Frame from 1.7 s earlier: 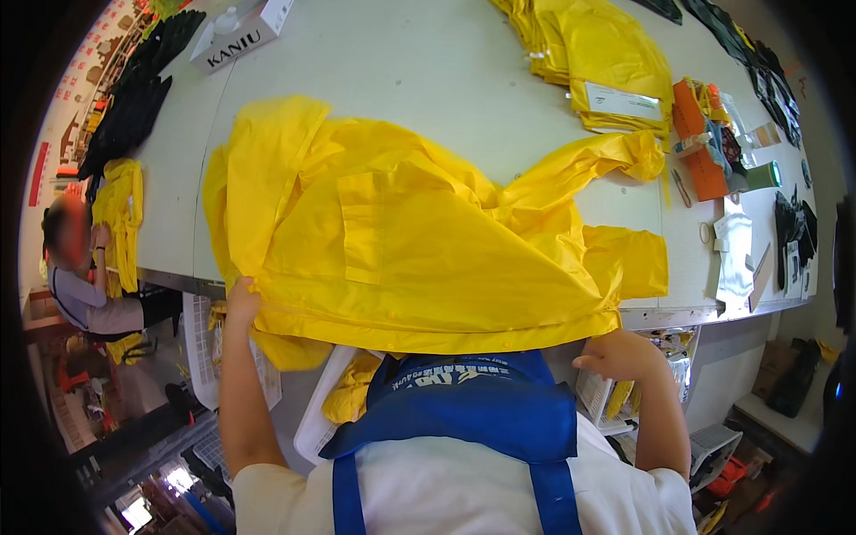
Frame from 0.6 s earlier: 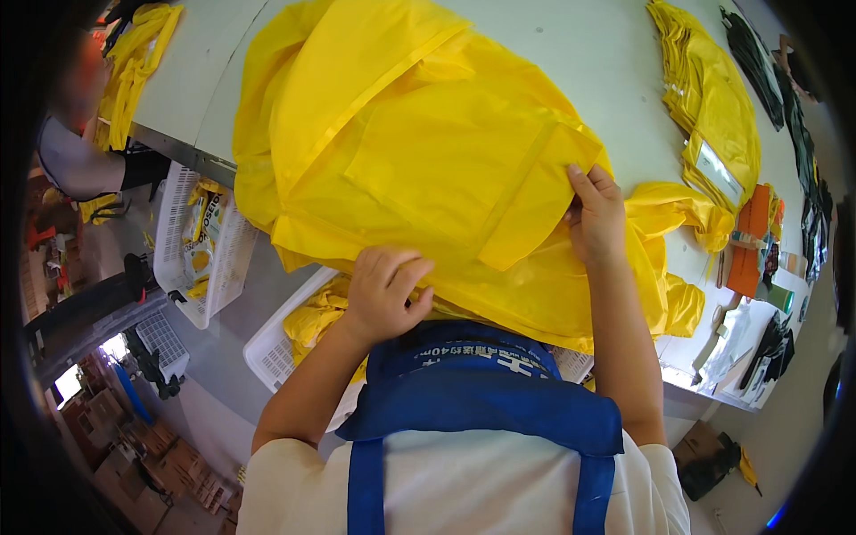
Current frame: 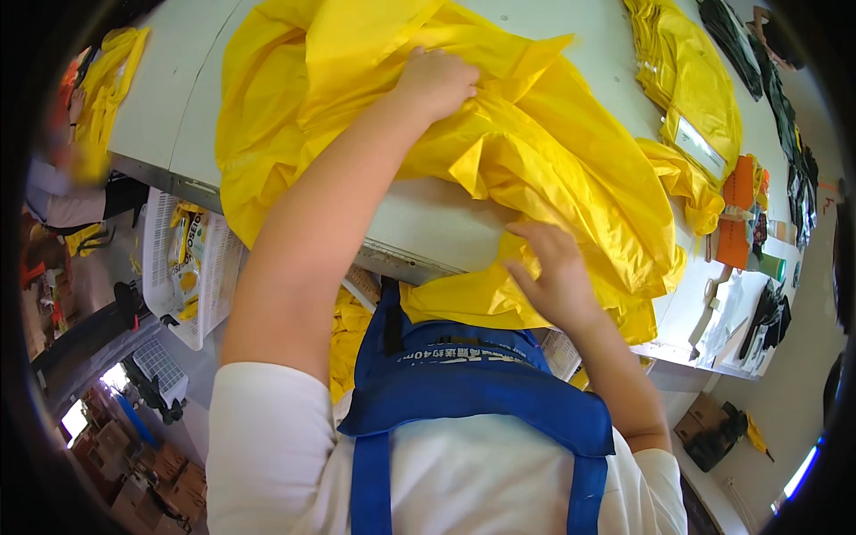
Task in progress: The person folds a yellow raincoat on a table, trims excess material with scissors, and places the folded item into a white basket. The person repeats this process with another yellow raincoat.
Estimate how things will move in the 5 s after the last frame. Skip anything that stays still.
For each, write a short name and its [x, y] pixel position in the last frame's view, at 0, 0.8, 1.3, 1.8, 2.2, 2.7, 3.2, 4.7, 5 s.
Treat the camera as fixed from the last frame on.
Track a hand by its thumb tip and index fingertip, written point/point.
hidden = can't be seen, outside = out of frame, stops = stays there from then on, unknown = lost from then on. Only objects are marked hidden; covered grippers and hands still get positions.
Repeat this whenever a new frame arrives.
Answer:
yellow raincoat: [461, 134] [494, 143] [507, 125] [515, 124] [521, 131] [528, 136] [575, 163] [500, 144] [493, 123]
small thread scissors: [708, 247] [708, 247] [708, 247] [708, 247] [708, 247] [708, 247] hidden hidden [677, 139]
left hand: [474, 88]/[470, 82] [279, 24]/[267, 24] [501, 174]/[506, 137] [540, 202]/[526, 166] [550, 222]/[557, 205] [542, 240]/[537, 232] [537, 243]/[525, 218] [420, 100]/[413, 98] [418, 64]/[409, 51]
right hand: [515, 264]/[519, 234] [656, 315]/[649, 308] [567, 177]/[563, 194] [613, 199]/[592, 199] [621, 214]/[599, 209] [609, 225]/[591, 235] [700, 256]/[710, 244] [723, 226]/[719, 219] [651, 130]/[653, 98]

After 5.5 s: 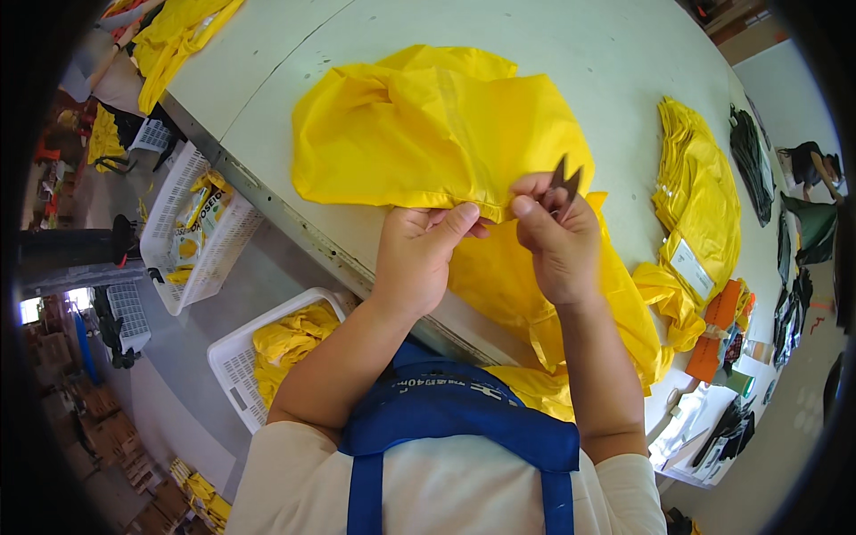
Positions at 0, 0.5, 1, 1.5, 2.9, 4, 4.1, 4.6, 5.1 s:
yellow raincoat: [488, 187] [477, 177] [471, 181] [492, 210] [572, 210] [552, 245] [554, 248] [527, 250] [481, 254]
small thread scissors: [562, 190] [513, 214] [536, 220] hidden hidden [673, 371] [673, 371] hidden hidden
left hand: [472, 208]/[478, 188] [467, 213]/[473, 186] [484, 241]/[492, 217] [320, 187]/[348, 166] [377, 150]/[349, 104] [543, 239]/[566, 219] [554, 192]/[565, 172] [202, 98]/[211, 99] [211, 129]/[211, 119]
right hand: [516, 213]/[514, 185] [516, 240]/[525, 211] [514, 253]/[526, 209] [638, 307]/[639, 297] [748, 169]/[738, 135] [641, 299]/[652, 315] [641, 305]/[646, 318] [735, 363]/[736, 357] [565, 403]/[597, 412]

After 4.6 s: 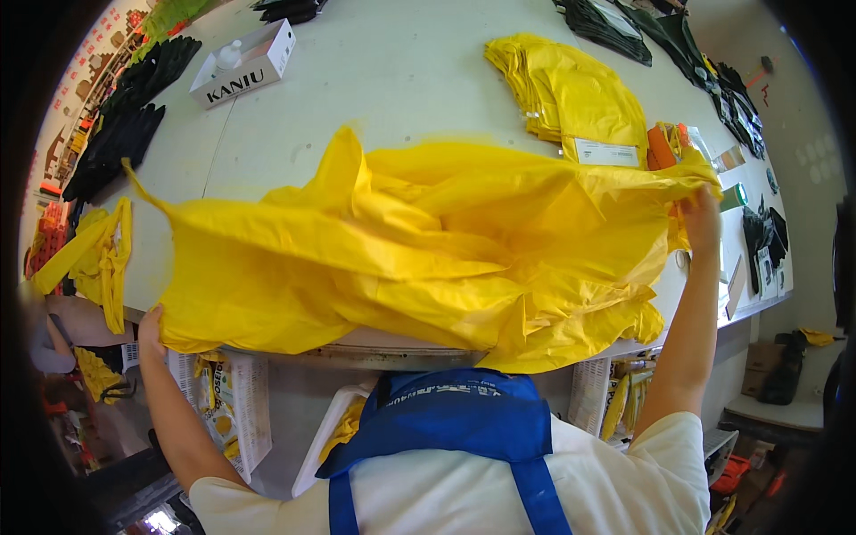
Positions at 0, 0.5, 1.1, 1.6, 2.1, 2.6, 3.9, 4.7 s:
yellow raincoat: [428, 254] [414, 279] [400, 307] [393, 302] [399, 303] [392, 304] [421, 301] [445, 299]
left hand: [156, 300]/[163, 296] [177, 318]/[173, 311] [306, 338]/[301, 337] [336, 308]/[320, 283] [328, 313]/[324, 292] [329, 315]/[330, 301] [318, 339]/[308, 317] [306, 337]/[302, 322]
right hand: [697, 189]/[695, 184] [579, 338]/[612, 324] [514, 359]/[516, 348] [419, 330]/[422, 326] [423, 327]/[429, 324] [336, 341]/[339, 334] [501, 312]/[504, 306] [495, 330]/[502, 327]

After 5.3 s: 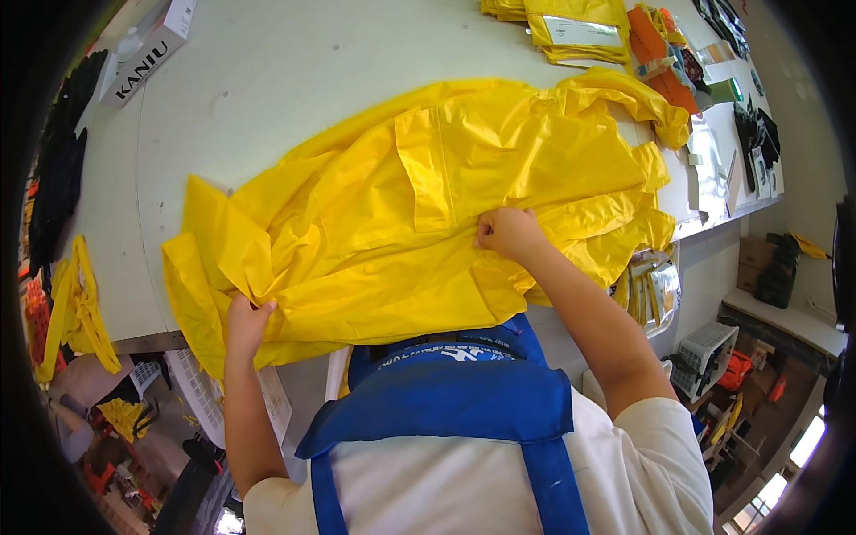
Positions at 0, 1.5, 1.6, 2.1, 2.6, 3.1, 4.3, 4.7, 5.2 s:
yellow raincoat: [421, 221] [464, 211] [468, 208] [461, 218] [472, 205] [479, 213] [549, 209] [549, 171] [573, 194]
small thread scissors: hidden [655, 142] [655, 142] [655, 142] [655, 142] [655, 142] [655, 142] [655, 142] [666, 156]
left hand: [271, 305]/[263, 283] [246, 292]/[236, 273] [244, 290]/[233, 270] [318, 218]/[292, 187] [478, 122]/[481, 91] [511, 141]/[521, 129] [625, 159]/[622, 157] [654, 173]/[656, 167] [656, 156]/[651, 155]
right hand: [479, 246]/[487, 240] [633, 213]/[640, 204] [633, 214]/[637, 206] [625, 198]/[631, 197] [623, 194]/[629, 192] [630, 192]/[635, 188] [657, 175]/[657, 175] [660, 177]/[662, 173] [664, 167]/[664, 160]

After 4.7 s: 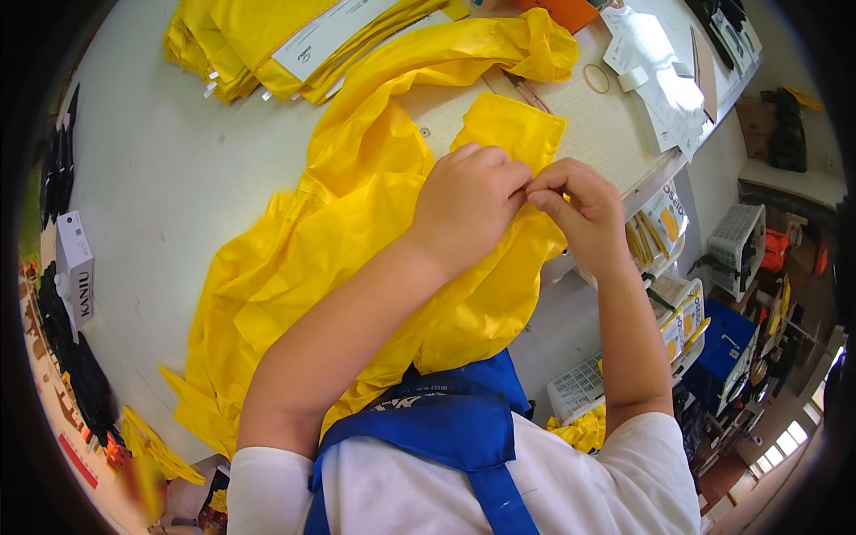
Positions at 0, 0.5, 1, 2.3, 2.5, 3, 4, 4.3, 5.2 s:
yellow raincoat: [388, 241] [422, 264] [422, 265] [431, 263] [438, 268] [432, 276] [348, 297] [308, 333] [263, 330]
small thread scissors: [531, 96] [573, 106] [528, 184] [556, 215] [524, 234] [579, 208] [572, 118] [572, 118] hidden
left hand: [520, 194]/[521, 181] [516, 161]/[507, 163] [522, 154]/[514, 155] [473, 180]/[458, 167] [470, 192]/[450, 179] [465, 202]/[446, 186] [259, 385]/[226, 370] [258, 420]/[249, 421] [242, 440]/[243, 439]
right hand: [538, 191]/[541, 180] [576, 125]/[575, 111] [534, 201]/[535, 177] [557, 228]/[559, 214] [526, 249]/[532, 232] [569, 229]/[573, 215] [615, 160]/[629, 150] [558, 253]/[557, 228] [537, 222]/[516, 205]

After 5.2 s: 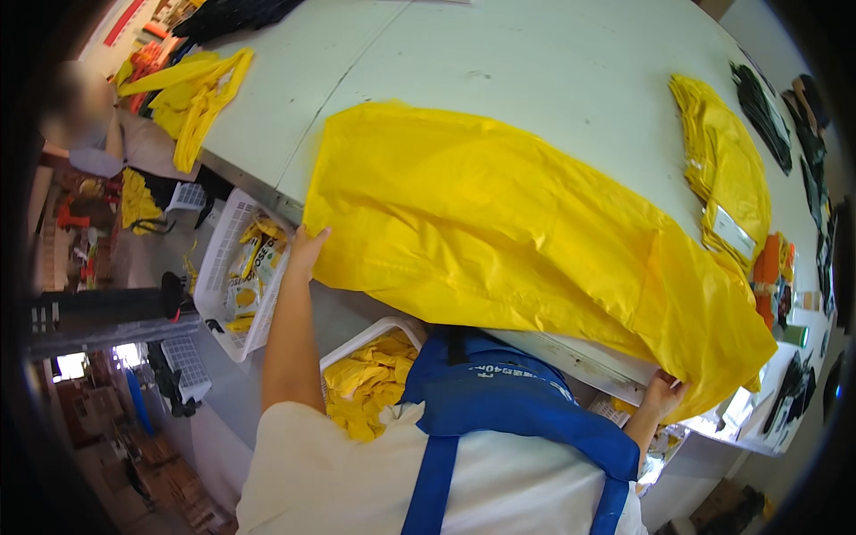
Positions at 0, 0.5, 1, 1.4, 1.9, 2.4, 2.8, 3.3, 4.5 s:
yellow raincoat: [515, 234] [498, 249] [545, 72] [614, 58] [545, 140] [544, 131] [560, 164] [531, 195] [569, 205]
left hand: [329, 230]/[316, 229] [175, 115]/[191, 110] unknown
right hand: [693, 379]/[689, 365] [826, 346]/[826, 345] unknown

